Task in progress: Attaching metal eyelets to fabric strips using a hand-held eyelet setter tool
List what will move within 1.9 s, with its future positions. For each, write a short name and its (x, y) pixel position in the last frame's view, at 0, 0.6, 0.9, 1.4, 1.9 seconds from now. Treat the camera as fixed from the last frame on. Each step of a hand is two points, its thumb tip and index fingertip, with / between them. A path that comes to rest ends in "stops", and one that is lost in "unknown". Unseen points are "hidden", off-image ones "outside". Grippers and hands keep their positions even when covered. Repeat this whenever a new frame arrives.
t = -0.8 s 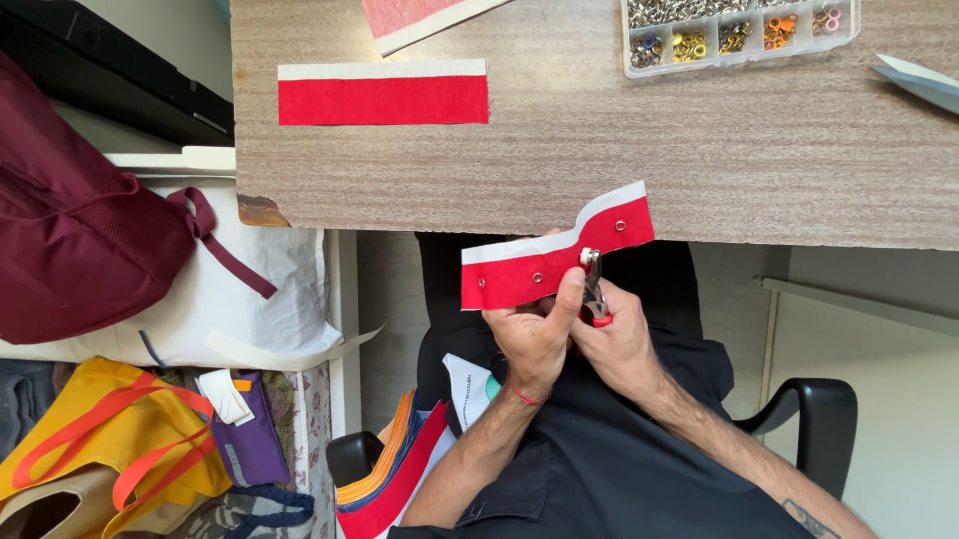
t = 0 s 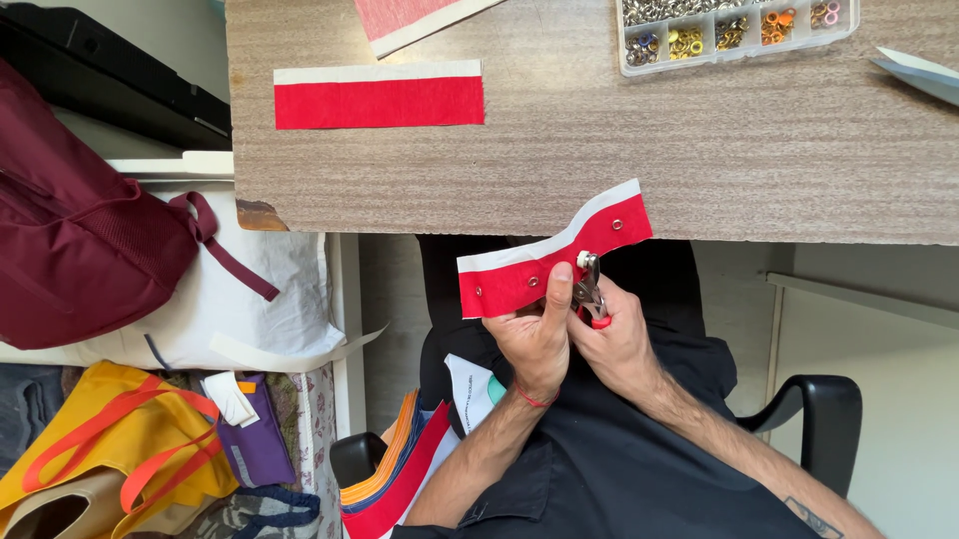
red-handled eyelet setter pliers: (592, 292) (599, 287) (592, 283) (605, 279) (616, 291)
left hand: (570, 265)/(544, 248) (523, 288)/(525, 252) (482, 282)/(491, 237) (510, 342)/(483, 262) (606, 345)/(604, 303)
right hand: (561, 307)/(566, 297) (547, 297)/(566, 330) (545, 275)/(570, 300) (561, 281)/(589, 314) (559, 313)/(580, 343)

